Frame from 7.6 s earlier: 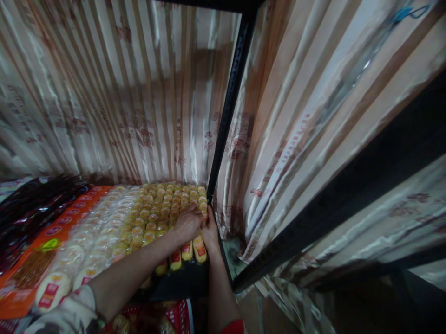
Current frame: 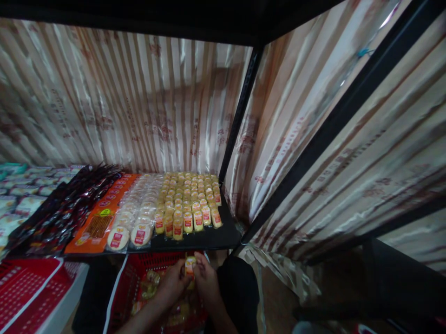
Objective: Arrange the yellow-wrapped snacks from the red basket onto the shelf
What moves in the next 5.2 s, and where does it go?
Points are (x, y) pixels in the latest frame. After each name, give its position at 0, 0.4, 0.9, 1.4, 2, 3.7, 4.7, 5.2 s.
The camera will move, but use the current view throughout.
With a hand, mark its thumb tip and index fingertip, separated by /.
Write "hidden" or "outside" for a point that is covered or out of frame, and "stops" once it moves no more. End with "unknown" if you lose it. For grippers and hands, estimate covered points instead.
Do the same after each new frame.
yellow-wrapped snack with red label: (190, 266) (209, 243) (225, 213) (227, 199) (223, 201) hidden (220, 196) (219, 194)
left hand: (189, 276)/(190, 266) (204, 246)/(207, 245) (218, 214)/(222, 214) (220, 197)/(223, 201) (219, 199)/(219, 202) (229, 219)/(229, 206) (226, 211)/(225, 203) (223, 212)/(224, 205)
right hand: (194, 264)/(192, 254) (213, 241)/(214, 231) (229, 213)/(230, 205) (230, 199)/(231, 193) (227, 201)/(226, 195) (226, 201)/(222, 200) (228, 191)/(221, 188) (228, 187)/(221, 186)

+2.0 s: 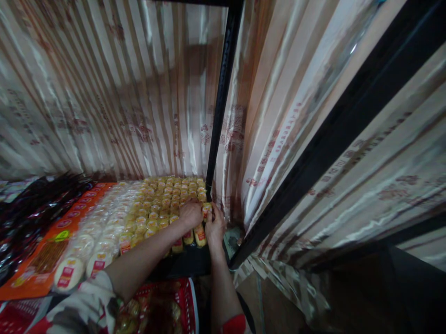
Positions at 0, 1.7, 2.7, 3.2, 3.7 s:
yellow-wrapped snack with red label: (207, 212) hidden (204, 204) stops
left hand: (201, 210)/(203, 212) (212, 236)/(214, 219) (210, 225)/(209, 213) stops
right hand: (211, 211)/(211, 203) (212, 210)/(208, 209) (214, 198)/(207, 194) (214, 193)/(207, 191) unknown

